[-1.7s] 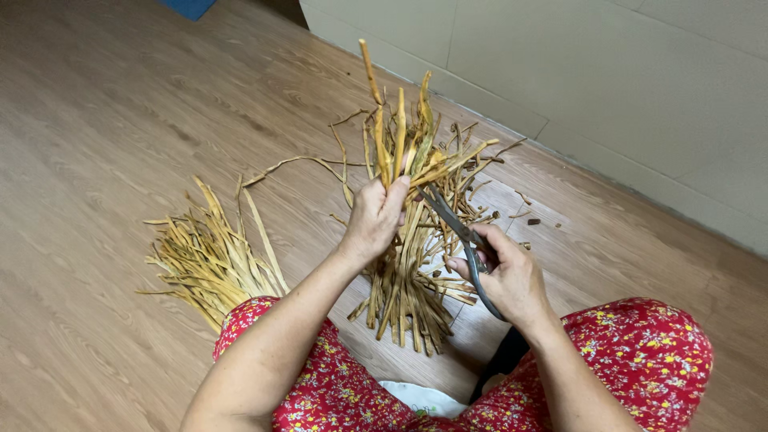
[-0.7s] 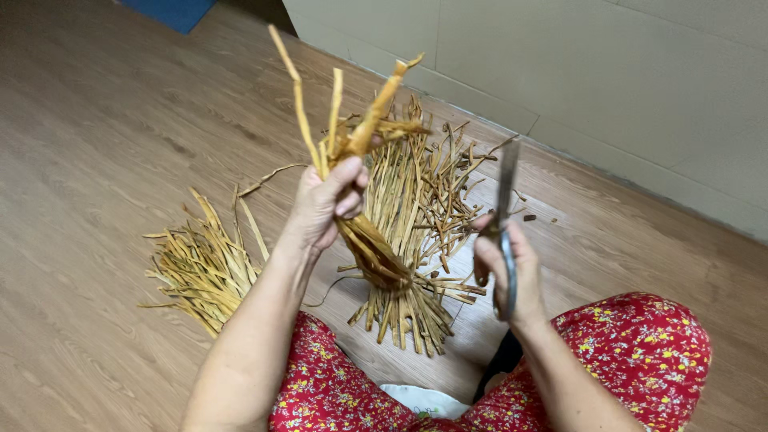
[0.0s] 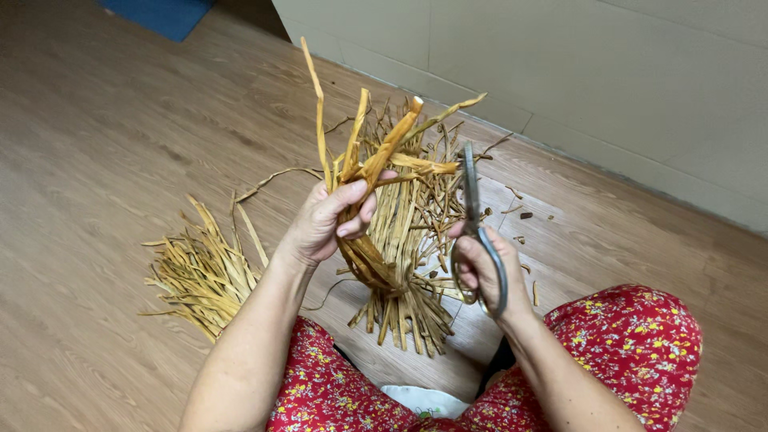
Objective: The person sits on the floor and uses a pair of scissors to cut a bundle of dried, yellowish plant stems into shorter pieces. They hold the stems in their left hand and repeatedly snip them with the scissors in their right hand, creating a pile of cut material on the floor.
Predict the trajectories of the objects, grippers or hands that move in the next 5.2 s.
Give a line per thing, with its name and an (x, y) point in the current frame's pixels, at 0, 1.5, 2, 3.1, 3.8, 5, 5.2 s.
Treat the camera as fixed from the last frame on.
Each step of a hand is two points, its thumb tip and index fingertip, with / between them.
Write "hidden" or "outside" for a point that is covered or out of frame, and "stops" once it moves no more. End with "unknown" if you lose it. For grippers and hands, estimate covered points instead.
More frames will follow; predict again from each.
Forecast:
metal scissors with grey handles: (473, 226) (449, 231) (463, 239) (439, 243) (474, 218) (462, 242) (479, 244)
thin bundle of dried yellow stems: (354, 198) (363, 215) (398, 253) (414, 203) (400, 205) (437, 206) (463, 209)
left hand: (363, 184)/(390, 176) (358, 197)/(397, 209) (404, 268)/(404, 285) (433, 196)/(438, 210) (414, 198)/(400, 184) (451, 198)/(424, 147) (457, 225)/(423, 146)
right hand: (459, 239)/(451, 235) (441, 240)/(425, 244) (445, 263)/(438, 235) (409, 263)/(420, 216) (462, 257)/(472, 208) (428, 242)/(444, 201) (439, 230)/(451, 201)

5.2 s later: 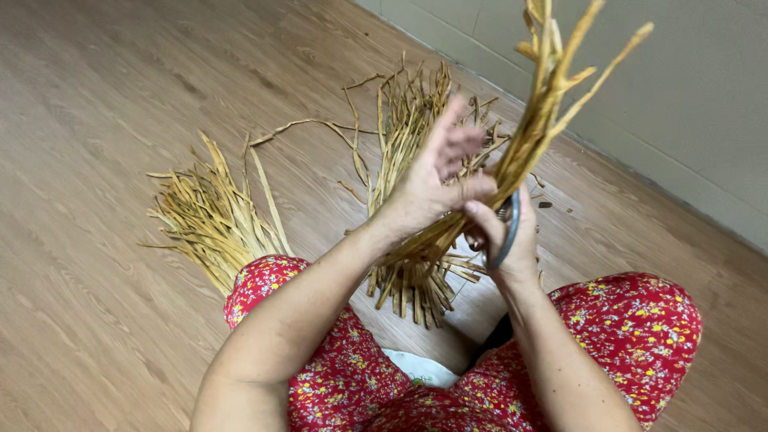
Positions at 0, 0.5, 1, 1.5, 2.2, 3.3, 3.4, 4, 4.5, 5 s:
metal scissors with grey handles: (509, 218) (612, 204) (527, 170) (538, 177) (556, 162) (552, 155) (548, 157) (509, 170) (479, 168) (503, 172)
thin bundle of dried yellow stems: (498, 180) (517, 193) (144, 125) (242, 234) hidden hidden hidden hidden hidden hidden
thick bundle of dried yellow stems: hidden hidden hidden hidden (409, 163) (417, 161) (412, 160) (416, 152) (468, 194) (491, 220)
left hand: (495, 194)/(468, 106) (437, 242)/(447, 221) (168, 117)/(168, 120) (267, 264)/(259, 272) (323, 177)/(316, 157) (413, 201)/(397, 196) (408, 192)/(401, 195) (413, 128)/(426, 132) (467, 166)/(472, 163) (444, 183)/(484, 147)
right hand: (469, 199)/(485, 170) (621, 162)/(612, 161) (515, 176)/(512, 166) (522, 182)/(523, 172) (546, 168)/(537, 159) (536, 163)/(533, 150) (532, 164)/(529, 151) (482, 177)/(500, 163) (457, 198)/(480, 173) (485, 201)/(479, 188)

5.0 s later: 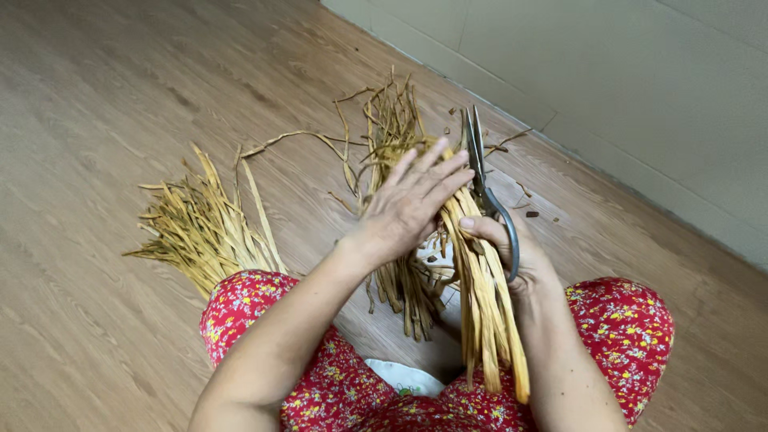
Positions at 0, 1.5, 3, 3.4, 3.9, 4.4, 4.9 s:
metal scissors with grey handles: (484, 192) (524, 193) (537, 198) (504, 204) (590, 204) (605, 200) (573, 207)
thick bundle of dried yellow stems: (470, 240) (454, 209) (478, 218) (459, 218) (445, 212) (457, 229) (457, 230)
left hand: (426, 204)/(462, 170) (424, 228)/(429, 200) (454, 256)/(450, 212) (471, 257)/(478, 222) (461, 235)/(464, 217) (460, 267)/(469, 240) (461, 265)/(473, 232)
right hand: (466, 220)/(462, 207) (496, 202)/(537, 163) (496, 193)/(515, 171) (466, 213)/(500, 168) (528, 204)/(573, 179) (538, 203)/(592, 171) (512, 215)/(567, 184)

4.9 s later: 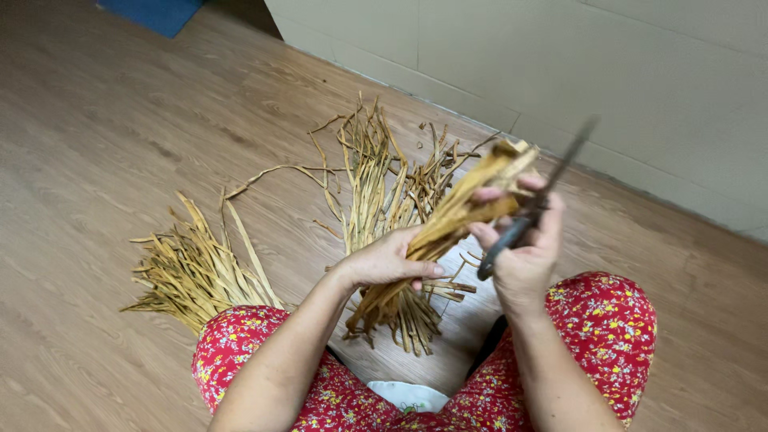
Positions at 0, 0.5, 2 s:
metal scissors with grey handles: (536, 204) (618, 209) (490, 211)
thick bundle of dried yellow stems: (432, 238) (395, 208) (432, 245)
left hand: (443, 272)/(453, 237) (405, 221)/(408, 224) (455, 264)/(456, 251)
right hand: (481, 218)/(528, 183) (565, 197)/(579, 185) (450, 229)/(479, 176)

